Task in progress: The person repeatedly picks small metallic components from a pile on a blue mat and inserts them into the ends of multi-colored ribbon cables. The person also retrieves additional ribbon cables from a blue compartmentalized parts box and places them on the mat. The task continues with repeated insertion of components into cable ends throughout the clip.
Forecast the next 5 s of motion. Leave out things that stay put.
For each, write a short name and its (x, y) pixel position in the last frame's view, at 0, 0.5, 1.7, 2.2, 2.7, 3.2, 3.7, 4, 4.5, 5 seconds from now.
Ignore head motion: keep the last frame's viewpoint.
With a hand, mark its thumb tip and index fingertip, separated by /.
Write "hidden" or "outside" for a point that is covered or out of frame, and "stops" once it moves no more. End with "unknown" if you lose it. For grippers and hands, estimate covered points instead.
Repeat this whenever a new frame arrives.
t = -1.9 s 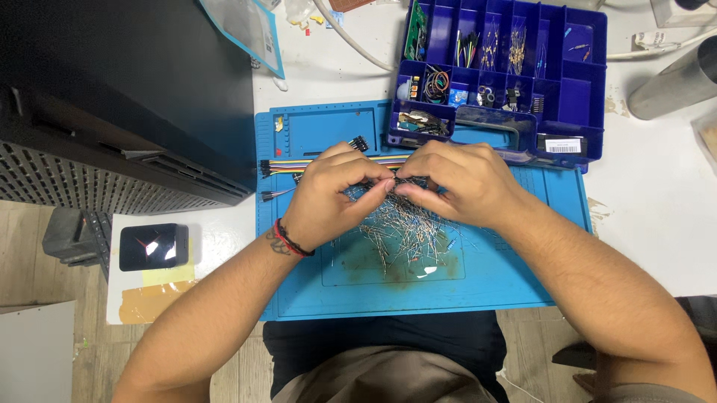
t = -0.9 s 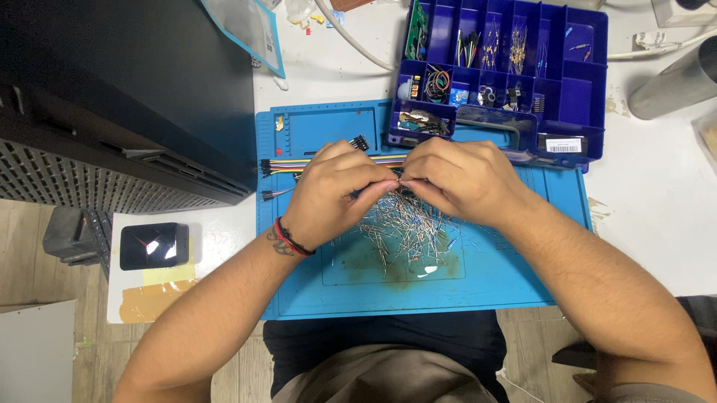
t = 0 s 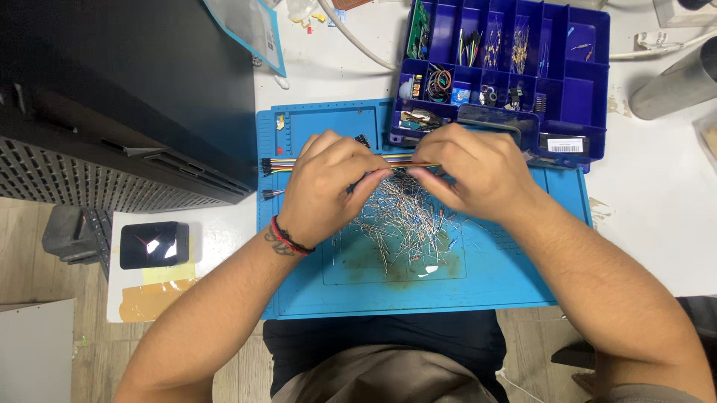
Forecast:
right hand: (411, 165)/(417, 160) (407, 174)/(409, 174) (410, 167)/(410, 174) (406, 174)/(407, 175) (410, 169)/(408, 171) (411, 166)/(407, 169) (398, 189)/(399, 143) (393, 194)/(394, 145) (390, 194)/(392, 144) (393, 192)/(397, 136)

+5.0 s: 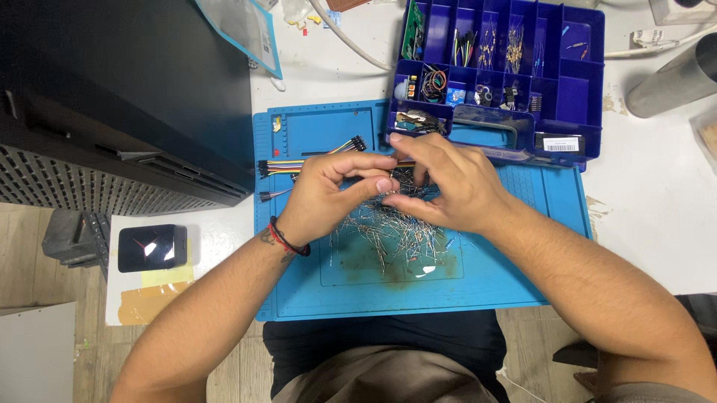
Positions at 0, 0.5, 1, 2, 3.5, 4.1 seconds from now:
small resistor with wire leads: (389, 171) (388, 169) (386, 175) (493, 51) hidden hidden
left hand: (389, 184)/(396, 165) (387, 177)/(394, 168) (385, 178)/(391, 170) (376, 165)/(378, 154) (375, 199)/(405, 184) (383, 203)/(383, 196)
right hand: (390, 193)/(393, 137) (390, 190)/(391, 140) (389, 192)/(385, 147) (471, 72)/(520, 13) (428, 145)/(430, 140) (420, 158)/(421, 161)

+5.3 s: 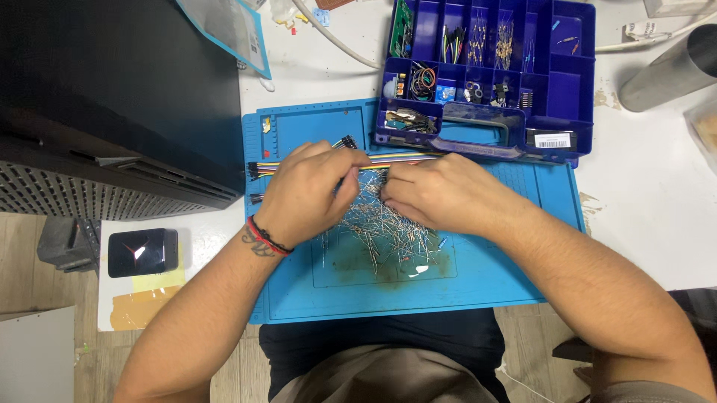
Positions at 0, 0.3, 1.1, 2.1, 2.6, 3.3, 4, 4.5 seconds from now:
left hand: (353, 168)/(366, 161) (363, 189)/(378, 175) (372, 179)/(378, 175) (376, 182)/(382, 178) (377, 183)/(382, 177) (377, 186)/(378, 179) (385, 194)/(380, 187) (379, 186)/(382, 180)
right hand: (391, 200)/(393, 196) (389, 190)/(388, 193) (390, 181)/(392, 175) (390, 176)/(392, 177) (391, 178)/(391, 179) (393, 174)/(393, 180) (382, 202)/(378, 154) (381, 202)/(374, 157)

